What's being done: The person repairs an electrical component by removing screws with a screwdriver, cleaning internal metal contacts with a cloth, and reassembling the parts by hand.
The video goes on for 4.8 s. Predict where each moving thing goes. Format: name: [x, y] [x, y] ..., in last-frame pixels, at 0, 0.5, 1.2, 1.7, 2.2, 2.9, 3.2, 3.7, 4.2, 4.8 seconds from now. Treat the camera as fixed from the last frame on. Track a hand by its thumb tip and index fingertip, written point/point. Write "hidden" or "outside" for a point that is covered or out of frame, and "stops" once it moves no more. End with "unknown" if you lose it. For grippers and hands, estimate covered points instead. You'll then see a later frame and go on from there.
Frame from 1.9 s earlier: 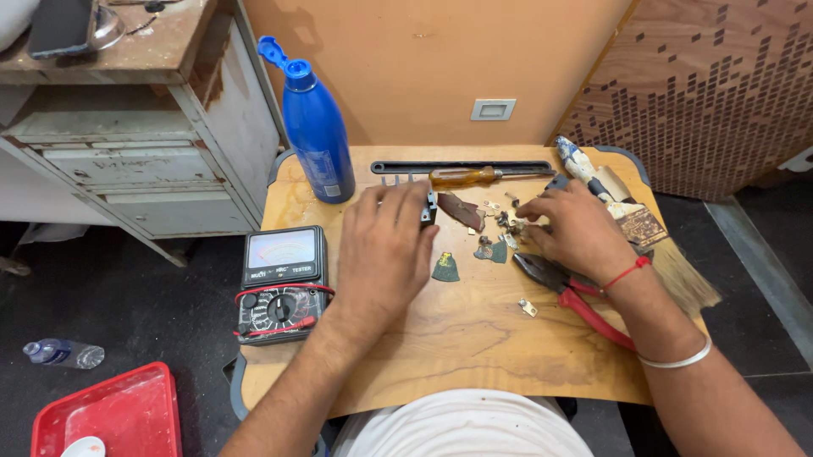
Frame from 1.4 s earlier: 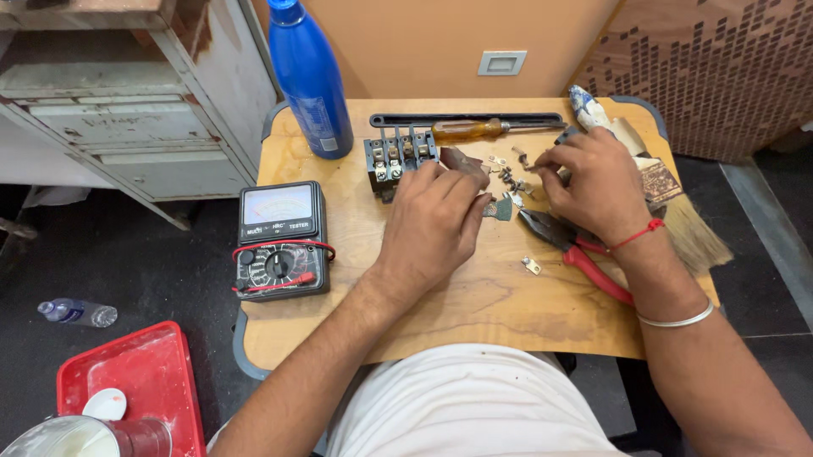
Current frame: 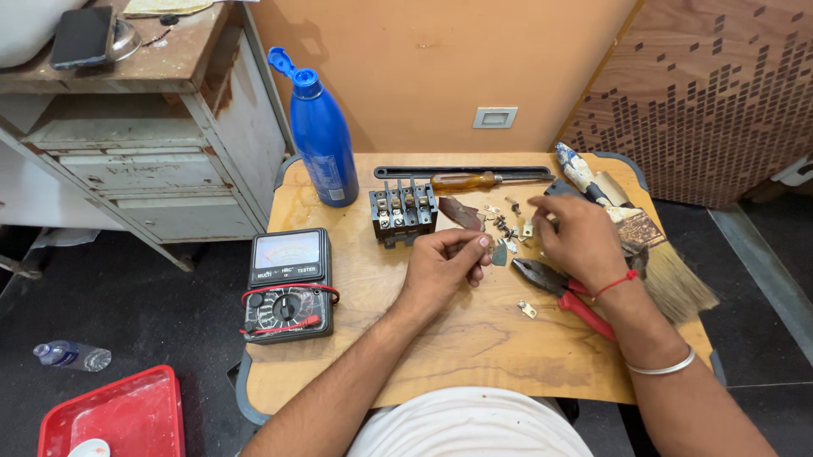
small green sandpaper piece: [499, 255] [499, 255] [497, 252] [488, 254] [500, 248] [498, 237] [497, 241] [491, 250] [492, 248] [486, 253]
small metal contact plate: [527, 230] [494, 244] [481, 238] [481, 240] [489, 237] [486, 240] [489, 244] [482, 241] stops
left hand: [484, 242]/[492, 242] [483, 248]/[487, 236] [470, 233]/[473, 241] [470, 236]/[466, 247] [472, 238]/[473, 246] [478, 239]/[479, 244] stops
right hand: [538, 215]/[532, 201] [501, 250]/[498, 236] [500, 264]/[507, 245] [497, 269]/[502, 254] [504, 256]/[511, 243] [502, 225]/[505, 214] [501, 228]/[507, 224] [496, 232]/[493, 230] [497, 226]/[497, 225] [496, 224]/[494, 224]

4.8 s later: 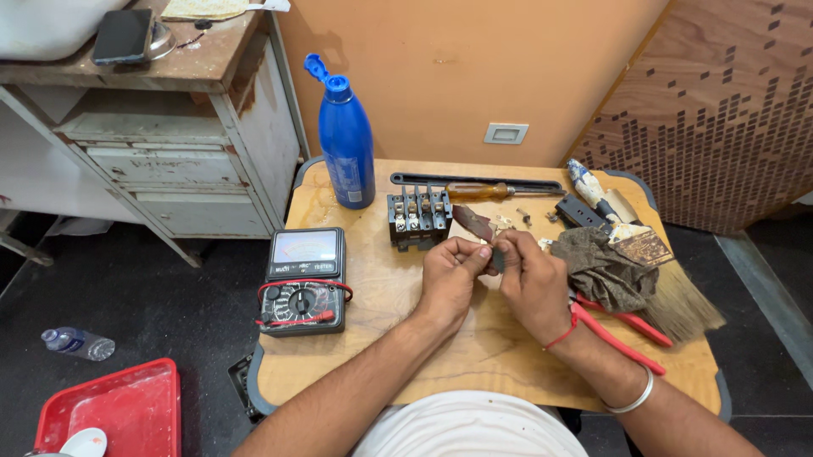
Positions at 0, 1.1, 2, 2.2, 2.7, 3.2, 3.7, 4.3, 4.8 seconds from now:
small green sandpaper piece: [497, 260] [507, 248] [501, 259] [508, 244] [504, 244] [504, 246] [496, 256] stops

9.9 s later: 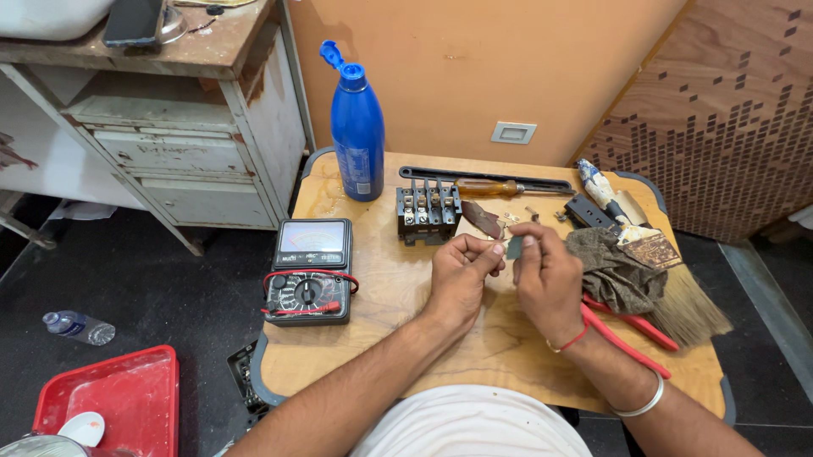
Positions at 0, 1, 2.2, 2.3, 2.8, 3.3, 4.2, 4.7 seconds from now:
right hand: [528, 234]/[516, 228] [531, 230]/[519, 224] [525, 239]/[520, 232] [527, 237]/[522, 230] [520, 237]/[516, 232] [521, 238]/[533, 228] [518, 243]/[531, 235] [523, 240]/[526, 224]

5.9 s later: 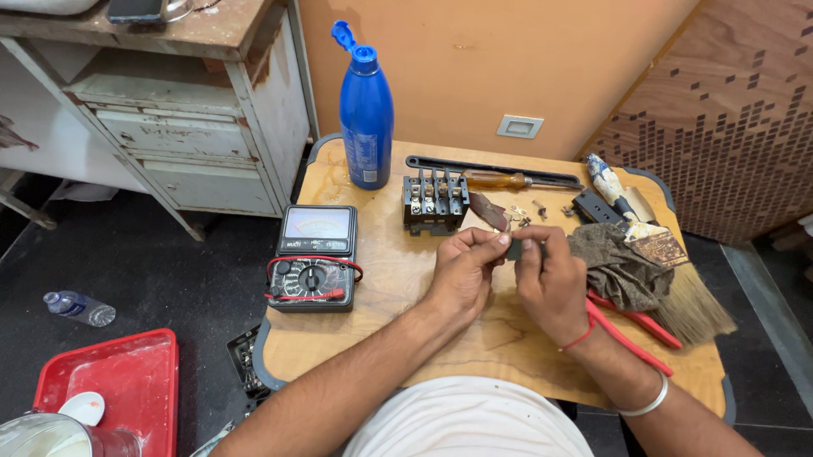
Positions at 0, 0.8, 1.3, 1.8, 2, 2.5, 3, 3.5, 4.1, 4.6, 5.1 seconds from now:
small green sandpaper piece: [514, 249] [524, 235] [524, 235] [526, 233] [514, 244] [513, 245] [512, 248] [519, 246] [521, 239] [531, 233] [529, 240]
right hand: [532, 235]/[529, 229] [535, 230]/[530, 225] [535, 230]/[530, 226] [537, 228]/[531, 224] [532, 233]/[526, 229] [530, 233]/[525, 228] [534, 229]/[526, 226] [535, 232]/[529, 230] [535, 232]/[530, 228] [545, 234]/[543, 214] [541, 227]/[528, 230]

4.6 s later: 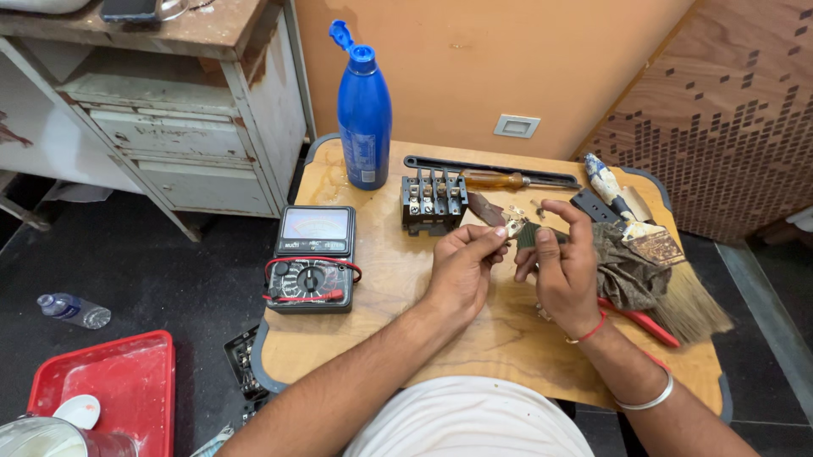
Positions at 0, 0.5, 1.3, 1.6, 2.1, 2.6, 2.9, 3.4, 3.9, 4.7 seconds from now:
small green sandpaper piece: [528, 235] [526, 242] [538, 243] [546, 245] [544, 259] [544, 270] [545, 271] [544, 274] [543, 278] [548, 269]
small metal contact plate: [512, 228] [516, 237] [528, 246] [534, 245] [530, 253] [530, 258] [532, 258] [532, 261] [530, 260] [536, 264]
left hand: [498, 234]/[493, 238] [509, 243]/[510, 241] [529, 255]/[535, 237] [531, 257]/[537, 233] [527, 263]/[531, 246] [527, 268]/[534, 256] [528, 268]/[533, 256] [528, 271]/[534, 259] [525, 270]/[530, 259] [530, 275]/[537, 264]
right hand: [543, 236]/[541, 216] [538, 230]/[525, 232] [541, 248]/[531, 250] [555, 240]/[551, 224] [553, 241]/[542, 241] [563, 250]/[550, 253] [564, 251]/[551, 254] [565, 255]/[552, 256] [565, 259]/[552, 260] [566, 255]/[560, 255]

